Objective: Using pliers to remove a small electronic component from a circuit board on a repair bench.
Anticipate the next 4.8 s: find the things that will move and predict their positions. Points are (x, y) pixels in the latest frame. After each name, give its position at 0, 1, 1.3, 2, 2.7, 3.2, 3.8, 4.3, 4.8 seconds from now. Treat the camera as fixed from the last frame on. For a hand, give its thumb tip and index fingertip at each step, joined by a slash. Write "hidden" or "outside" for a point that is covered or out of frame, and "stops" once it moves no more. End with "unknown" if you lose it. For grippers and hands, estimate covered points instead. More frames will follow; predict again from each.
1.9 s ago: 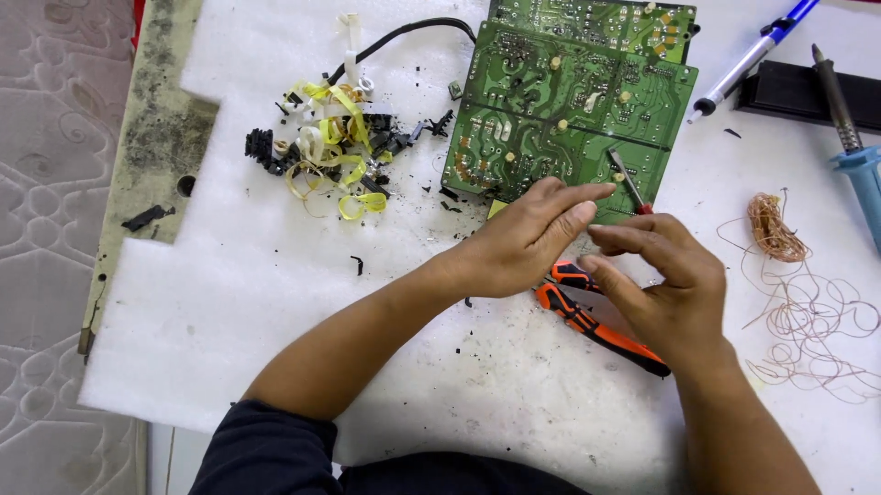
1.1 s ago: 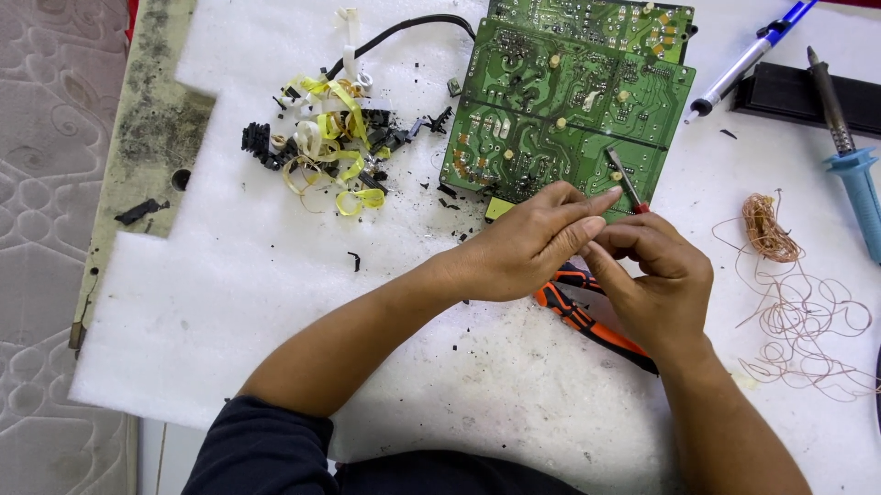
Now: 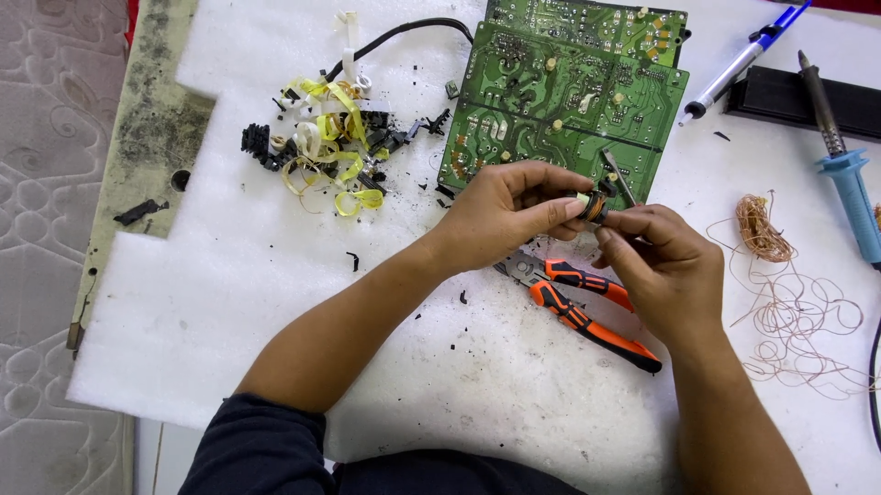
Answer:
small black transformer with copper winding: (592, 206) (589, 228) (592, 226) (596, 201) (606, 234) (590, 199) (594, 193) (593, 219) (576, 229)
left hand: (580, 211)/(591, 188) (582, 212)/(593, 207) (583, 208)/(594, 203) (584, 204)/(584, 192) (579, 234)/(596, 220) (566, 189)/(591, 182) (574, 193)/(593, 189) (573, 212)/(605, 199) (591, 193)/(583, 233)
right hand: (600, 236)/(600, 222) (582, 255)/(622, 204) (586, 244)/(626, 214) (589, 231)/(606, 231) (654, 209)/(655, 223) (605, 228)/(613, 198) (620, 235)/(610, 242) (641, 266)/(633, 298) (583, 273)/(578, 310)

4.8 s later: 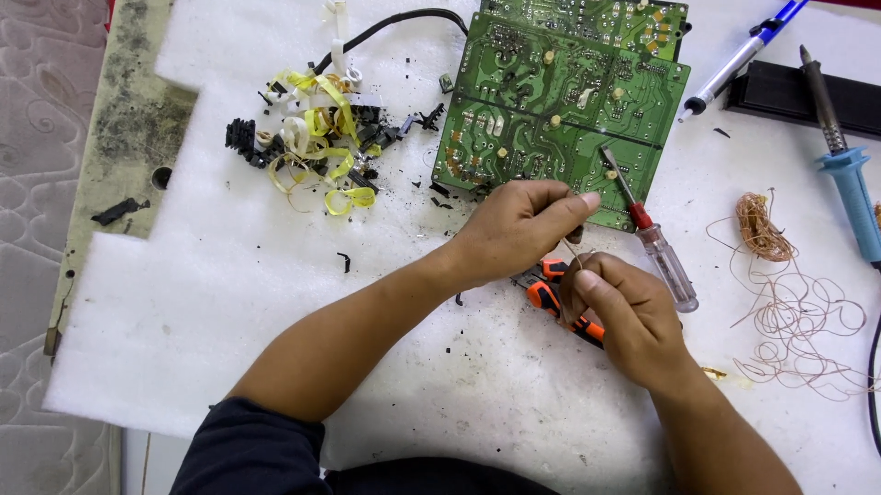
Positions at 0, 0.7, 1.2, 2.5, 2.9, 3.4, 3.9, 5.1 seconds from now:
small black transformer with copper winding: (573, 231) (550, 216) (570, 235) (590, 227) (593, 224) (580, 208) (589, 223) (593, 225)
left hand: (588, 194)/(579, 234) (560, 166)/(572, 225) (567, 176)/(596, 243) (587, 255)/(626, 206) (592, 253)/(628, 199) (578, 223)/(617, 166) (576, 222)/(614, 191) (596, 224)/(617, 219)
right hand: (580, 277)/(575, 314) (598, 256)/(584, 277) (582, 253)/(595, 256) (608, 249)/(605, 259) (604, 247)/(599, 257) (599, 245)/(594, 233) (606, 247)/(602, 255) (623, 237)/(624, 235)

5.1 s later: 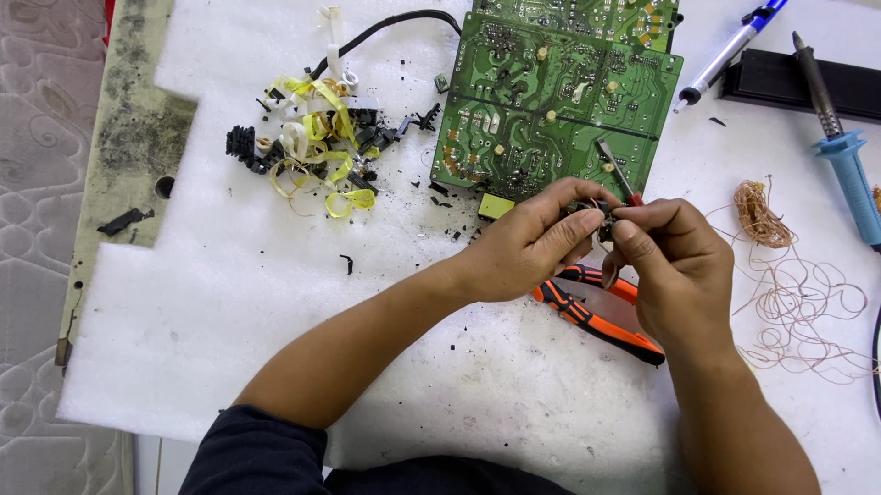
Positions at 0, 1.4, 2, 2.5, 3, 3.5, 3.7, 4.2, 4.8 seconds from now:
small black transformer with copper winding: (592, 217) (531, 152) (515, 126) (513, 133) (508, 118) (512, 125) (511, 125) (494, 139) (560, 223)
orange and black pliers: (567, 290) (567, 290) (574, 276) (615, 227) (582, 242) (587, 240) (587, 243) (574, 291) (540, 343)
left hand: (595, 216)/(616, 210) (533, 153)/(539, 148) (506, 121)/(515, 117) (508, 132)/(524, 101) (509, 132)/(512, 97) (515, 144)/(519, 107) (517, 142)/(516, 108) (490, 129)/(500, 119) (555, 193)/(568, 171)
right hand: (622, 229)/(623, 226) (581, 292)/(607, 268) (614, 323)/(617, 297) (657, 263)/(668, 288) (624, 265)/(568, 258) (630, 263)/(572, 259) (622, 266)/(576, 259) (598, 303)/(621, 327) (592, 276)/(585, 273)

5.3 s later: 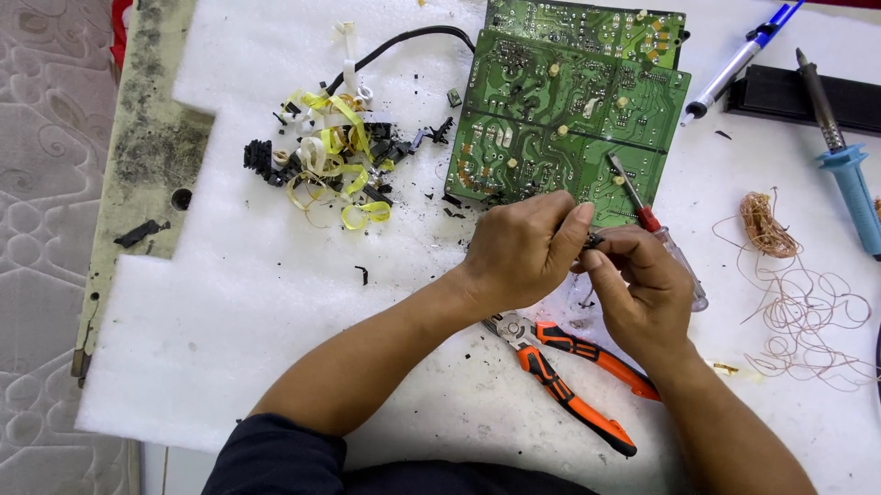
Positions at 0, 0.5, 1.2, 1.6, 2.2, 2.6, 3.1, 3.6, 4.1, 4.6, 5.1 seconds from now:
small black transformer with copper winding: (588, 242) (575, 246) (579, 237) (587, 240) (573, 225) (577, 224) (583, 233) (594, 221) (596, 223) (597, 228) (608, 238)
left hand: (585, 211)/(573, 228) (561, 204)/(556, 247) (576, 189)/(565, 234) (591, 205)/(575, 240) (599, 218)/(575, 220) (595, 219)/(572, 217) (581, 196)/(563, 243) (593, 235)/(612, 204) (597, 237)/(608, 194) (587, 241)/(608, 197) (603, 249)/(628, 217)
right hand: (588, 257)/(591, 251) (588, 258)/(581, 229) (578, 254)/(586, 223) (589, 254)/(603, 232) (583, 251)/(600, 225) (590, 245)/(593, 233) (600, 255)/(594, 235) (619, 234)/(615, 238) (615, 236)/(629, 236) (623, 233)/(621, 223) (641, 251)/(634, 235)

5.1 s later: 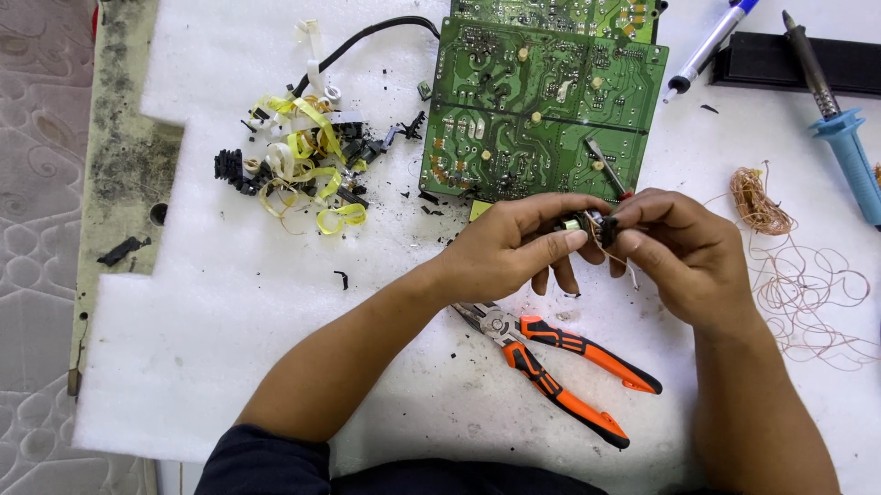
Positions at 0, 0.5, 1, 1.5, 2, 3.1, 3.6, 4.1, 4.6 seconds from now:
small black transformer with copper winding: (589, 228) (572, 199) (560, 178) (504, 141) (460, 101) (485, 139) (461, 187) (477, 184) (474, 172)
orange and black pliers: (540, 349) (540, 349) (540, 349) (539, 350) (563, 300) (583, 252) (561, 259) (564, 249) (576, 240)
left hand: (582, 240)/(608, 204) (564, 207)/(585, 187) (554, 188)/(566, 160) (514, 165)/(508, 117) (459, 116)/(460, 75) (477, 161)/(517, 111) (480, 125)/(435, 192) (460, 117)/(459, 184) (459, 101)/(479, 173)
right hand: (624, 240)/(617, 223) (599, 244)/(603, 218) (612, 215)/(598, 190) (522, 406)/(575, 370) (583, 328)/(591, 322) (599, 278)/(571, 262) (558, 301)/(576, 287) (545, 274)/(571, 206) (567, 266)/(586, 198)

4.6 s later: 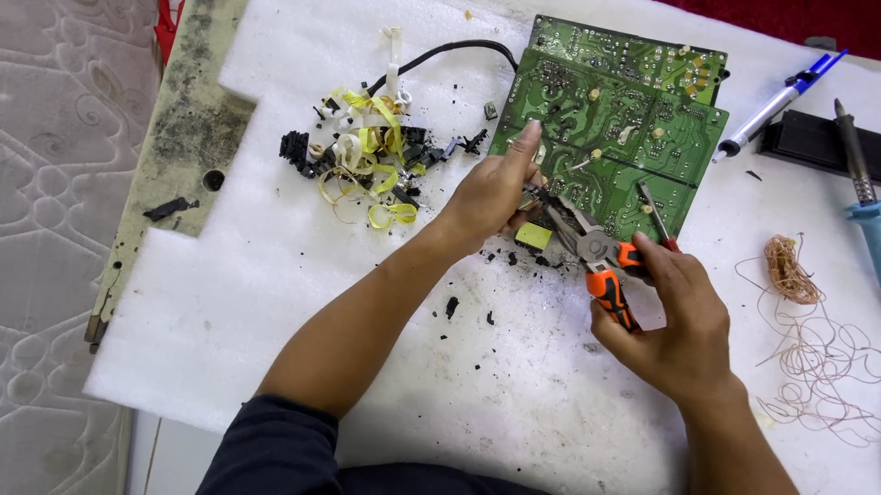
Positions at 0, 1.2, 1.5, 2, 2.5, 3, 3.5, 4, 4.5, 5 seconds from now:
small black transformer with copper winding: (533, 194) hidden hidden (546, 187) hidden hidden hidden (578, 215) (552, 178) hidden
orange and black pliers: (621, 275) (607, 302) (601, 301) (603, 302) (598, 296) (599, 290) (599, 294) (595, 300) (573, 267) (605, 264)
left hand: (534, 126)/(536, 196) (549, 156)/(538, 201) (559, 167)/(545, 205) (540, 134)/(517, 207) (575, 183)/(541, 194) (581, 196)/(557, 210) (579, 199)/(569, 217) (624, 236)/(575, 231) (585, 184)/(573, 194) (542, 146)/(516, 211)
right hand: (603, 299)/(639, 237) (625, 329)/(589, 292) (613, 327)/(580, 300) (616, 328)/(589, 308) (611, 321)/(581, 298) (613, 316)/(581, 289) (608, 321)/(580, 282) (585, 348)/(583, 276) (532, 367)/(577, 252) (586, 345)/(631, 241)

